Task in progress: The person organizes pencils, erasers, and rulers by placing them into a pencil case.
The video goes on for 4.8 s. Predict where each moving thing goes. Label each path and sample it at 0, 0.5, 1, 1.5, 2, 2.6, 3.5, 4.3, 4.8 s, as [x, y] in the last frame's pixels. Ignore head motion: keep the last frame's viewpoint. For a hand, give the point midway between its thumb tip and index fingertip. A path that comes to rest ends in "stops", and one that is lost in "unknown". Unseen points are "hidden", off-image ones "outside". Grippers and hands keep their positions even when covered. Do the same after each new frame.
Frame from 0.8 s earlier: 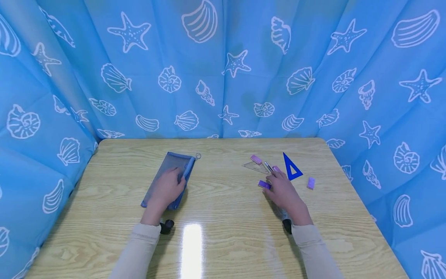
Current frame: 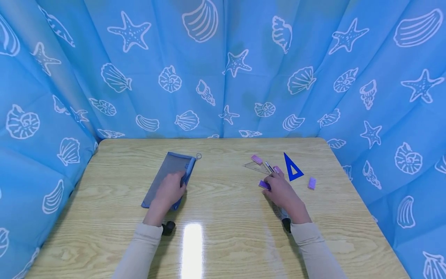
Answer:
dark purple eraser: [264, 184] [264, 186] [264, 186] [262, 186] [261, 185] [259, 185] [250, 183] [244, 181] [232, 181]
left hand: [190, 175] [189, 170] [186, 170] [181, 168] [175, 164] stops
right hand: [266, 184] [266, 185] [266, 185] [265, 185] [263, 185] [260, 184] [251, 183] [244, 180] [233, 180]

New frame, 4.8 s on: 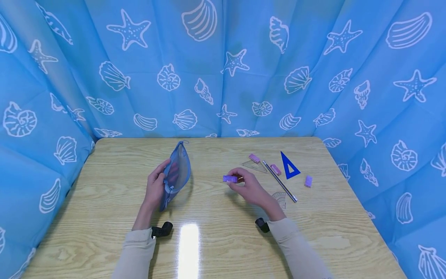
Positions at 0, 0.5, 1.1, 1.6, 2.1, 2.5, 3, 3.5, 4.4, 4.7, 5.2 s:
dark purple eraser: [230, 179] [217, 178] [202, 171] [196, 166] [194, 165] [191, 164] [191, 164] hidden hidden hidden hidden
right hand: [231, 179] [219, 178] [204, 171] [199, 167] [196, 167] [194, 167] [193, 166] [193, 165] [217, 175] [228, 177] [242, 179]

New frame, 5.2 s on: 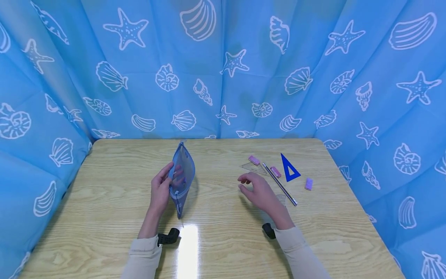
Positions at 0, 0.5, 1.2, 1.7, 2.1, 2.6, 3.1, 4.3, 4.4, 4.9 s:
yellow pencil: [279, 184] [279, 184] [279, 184] [278, 182] [278, 180] [277, 180] [279, 182] [280, 176] [278, 176] [272, 172]
right hand: [242, 181] [260, 181] [282, 182] [283, 187] [283, 186] [283, 187] [283, 188] [281, 177] [279, 176] [272, 171]

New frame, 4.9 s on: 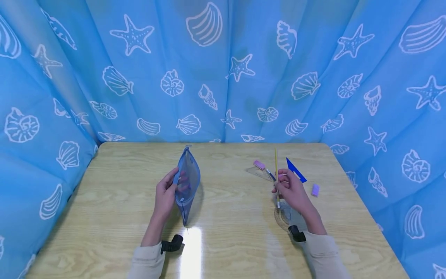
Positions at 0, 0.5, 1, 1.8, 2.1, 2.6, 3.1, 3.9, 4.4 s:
yellow pencil: [277, 179] [272, 179] [266, 180] [243, 177] [235, 176] [223, 170] [214, 163] [201, 154] [195, 163]
right hand: [277, 177] [272, 179] [266, 178] [245, 172] [237, 171] [225, 168] [217, 160] [203, 154] [199, 162]

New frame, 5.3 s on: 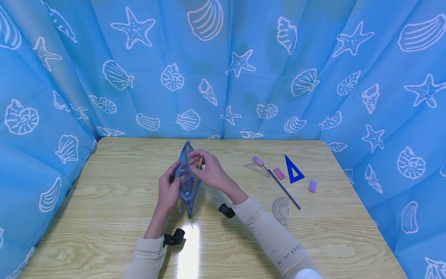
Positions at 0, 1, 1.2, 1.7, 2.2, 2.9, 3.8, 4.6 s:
right hand: [195, 162] [198, 161] [196, 161] [193, 154] [198, 150] [237, 164] [276, 177] [280, 184]

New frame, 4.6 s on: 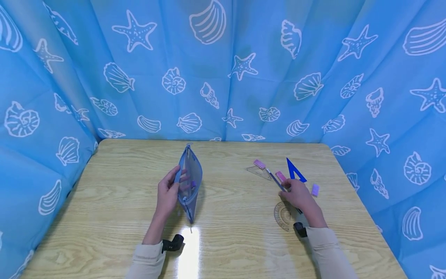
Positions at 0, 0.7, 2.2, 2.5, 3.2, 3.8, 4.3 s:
dark blue pencil: [283, 188] [281, 189] [272, 185] [265, 182] [241, 170] [223, 160] [215, 161]
right hand: [281, 188] [281, 188] [270, 178] [264, 176] [244, 164] [229, 152] [221, 152]

